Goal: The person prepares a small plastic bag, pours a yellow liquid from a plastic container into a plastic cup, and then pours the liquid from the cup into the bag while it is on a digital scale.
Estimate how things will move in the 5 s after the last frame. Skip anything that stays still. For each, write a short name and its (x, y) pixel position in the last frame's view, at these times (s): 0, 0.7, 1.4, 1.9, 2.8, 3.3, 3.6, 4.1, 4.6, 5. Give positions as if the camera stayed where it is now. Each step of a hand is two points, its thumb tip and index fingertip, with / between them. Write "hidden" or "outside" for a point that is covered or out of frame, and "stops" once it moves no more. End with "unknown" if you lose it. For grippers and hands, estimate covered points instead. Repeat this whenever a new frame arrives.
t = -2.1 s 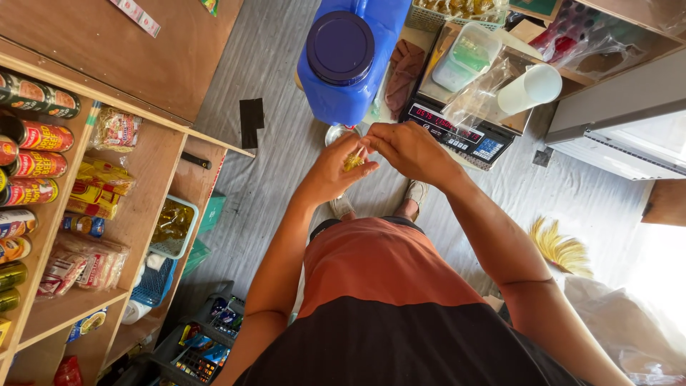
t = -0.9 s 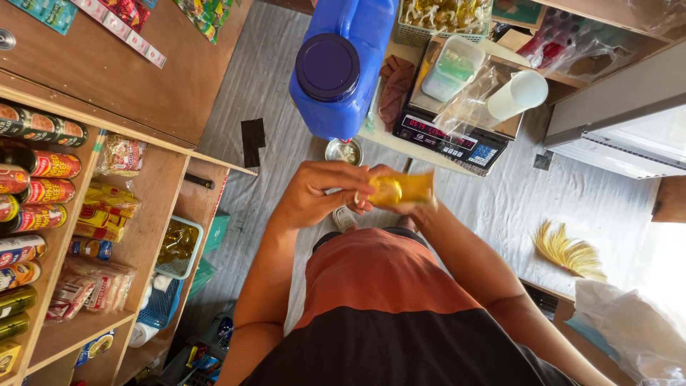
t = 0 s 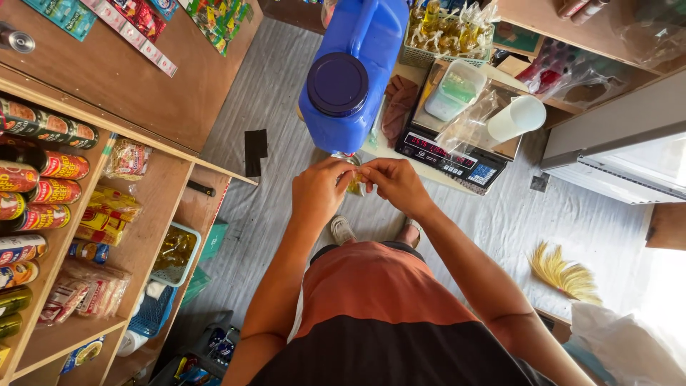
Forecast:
small plastic bag of yellow oil: (355, 182) (362, 175) (363, 173) (359, 174) (351, 127) (349, 91) (353, 88) (358, 85) (363, 82) (368, 89)
left hand: (354, 173)/(353, 170) (358, 165)/(357, 158) (365, 167)/(364, 163) (352, 161)/(358, 155) (342, 104)/(350, 102) (350, 66)/(355, 62) (355, 65)/(357, 62) (356, 72)/(360, 67) (368, 74)/(369, 72) (370, 78)/(366, 69)
right hand: (365, 170)/(359, 176) (365, 162)/(362, 157) (367, 164)/(365, 158) (361, 168)/(361, 156) (350, 110)/(354, 101) (360, 73)/(367, 66) (367, 78)/(366, 66) (362, 66)/(366, 70) (365, 50)/(369, 69) (360, 56)/(363, 77)

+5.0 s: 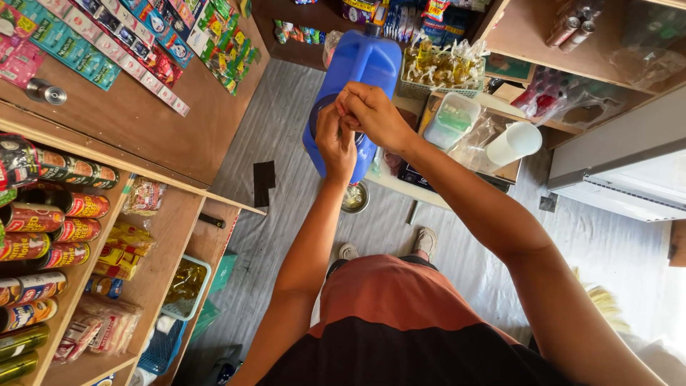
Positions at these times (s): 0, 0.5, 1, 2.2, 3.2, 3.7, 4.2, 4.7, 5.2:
small plastic bag of yellow oil: (352, 124) (357, 132) (438, 134) (489, 93) (428, 70) hidden hidden hidden hidden
translucent plastic cup: (514, 144) (514, 144) (514, 144) (514, 144) (514, 144) (514, 144) (514, 144) (507, 147) (509, 175)
left hand: (353, 115)/(350, 105) (356, 124)/(351, 110) (445, 145)/(432, 113) (501, 96)/(497, 77) (434, 80)/(428, 67) (428, 83)/(417, 73) (456, 148)/(444, 136) (463, 168)/(454, 153) (426, 196)/(415, 178)
right hand: (343, 95)/(347, 114) (354, 110)/(354, 124) (456, 108)/(441, 125) (500, 114)/(504, 91) (509, 100)/(513, 87) (525, 113)/(522, 106) (534, 164)/(556, 139) (488, 163)/(526, 135) (485, 189)/(529, 163)

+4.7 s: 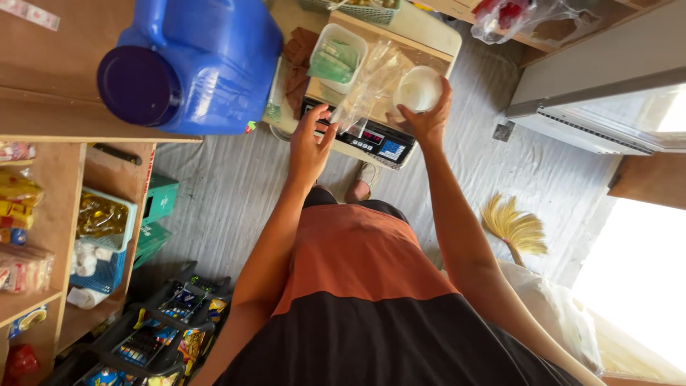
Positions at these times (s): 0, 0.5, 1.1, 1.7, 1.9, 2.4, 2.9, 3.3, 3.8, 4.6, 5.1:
translucent plastic cup: (419, 90) (397, 134) (243, 172) (243, 138) (238, 132) (235, 128) hidden hidden hidden (233, 125) (232, 125)
left hand: (337, 125)/(326, 105) (291, 158)/(283, 135) (226, 171)/(236, 154) (216, 128)/(213, 123) (221, 119)/(223, 125) (220, 118)/(220, 115) (227, 124)/(227, 118) (228, 127)/(231, 131) (223, 122)/(227, 126) (209, 117)/(217, 122) (210, 117)/(216, 122)
right hand: (397, 109)/(442, 75) (371, 147)/(419, 120) (242, 186)/(262, 147) (248, 135)/(260, 131) (238, 124)/(252, 121) (232, 117)/(246, 116) (230, 123)/(243, 118) (230, 120)/(244, 116) (229, 119)/(240, 115) (231, 116)/(243, 111) (233, 119)/(251, 118)

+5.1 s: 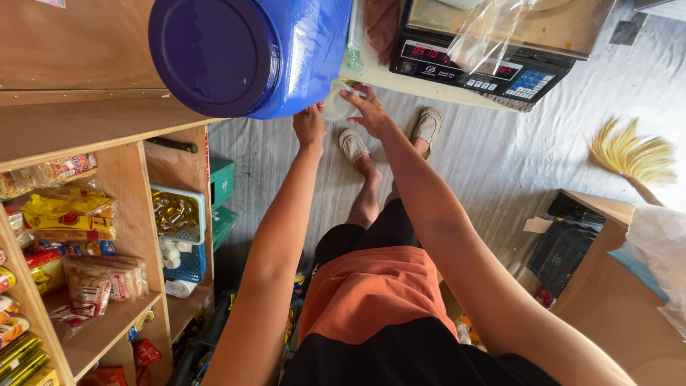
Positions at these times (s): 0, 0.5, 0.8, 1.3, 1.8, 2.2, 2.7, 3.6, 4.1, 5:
translucent plastic cup: (338, 100) (337, 100) (336, 97) (336, 94) (336, 95) (336, 95) (336, 96) (344, 95) (348, 97) (354, 101)
large blue jug with dark lid: (255, 45) (255, 45) (255, 45) (255, 45) (255, 45) (255, 45) (255, 45) (283, 36) (281, 43) (282, 58)
left hand: (314, 95)/(318, 100) (322, 100)/(316, 103) (318, 100)/(318, 98) (317, 89)/(314, 87) (313, 89)/(314, 89) (309, 92)/(314, 93) (311, 90)/(314, 94) (285, 65)/outside (284, 88)/(246, 10) (303, 119)/(263, 64)
right hand: (344, 92)/(353, 86) (345, 89)/(354, 90) (344, 95)/(357, 89) (345, 96)/(360, 94) (345, 96)/(359, 94) (346, 96)/(360, 95) (346, 96)/(360, 95) (354, 95)/(367, 92) stops

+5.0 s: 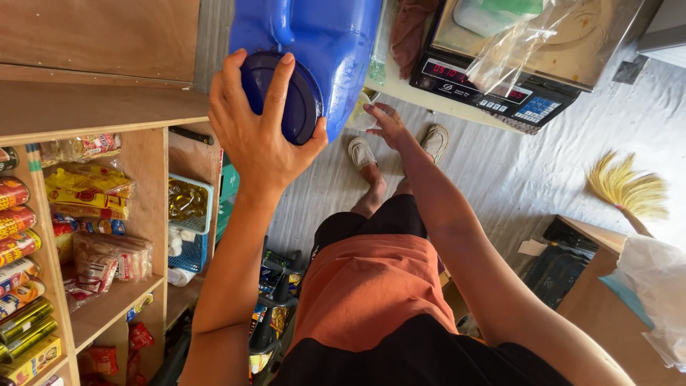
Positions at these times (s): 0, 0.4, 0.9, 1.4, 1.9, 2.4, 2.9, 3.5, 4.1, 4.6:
large blue jug with dark lid: (305, 60) (310, 54) (316, 45) (311, 47) (306, 55) stops
left hand: (317, 118)/(288, 64) (322, 110)/(297, 52) (318, 94)/(301, 23) (316, 100)/(295, 33) (313, 116)/(286, 60) (315, 114)/(289, 57) (327, 106)/(297, 43) (323, 103)/(294, 43) (317, 99)/(294, 30) (313, 106)/(292, 41)

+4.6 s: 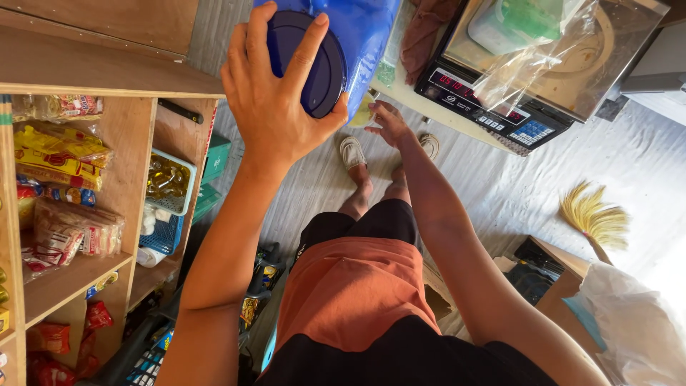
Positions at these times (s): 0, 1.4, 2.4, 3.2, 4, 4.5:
left hand: (327, 100)/(321, 29) (332, 106)/(325, 34) (334, 93)/(326, 17) (330, 111)/(341, 116) (344, 101)/(348, 101) (342, 111)/(335, 111)

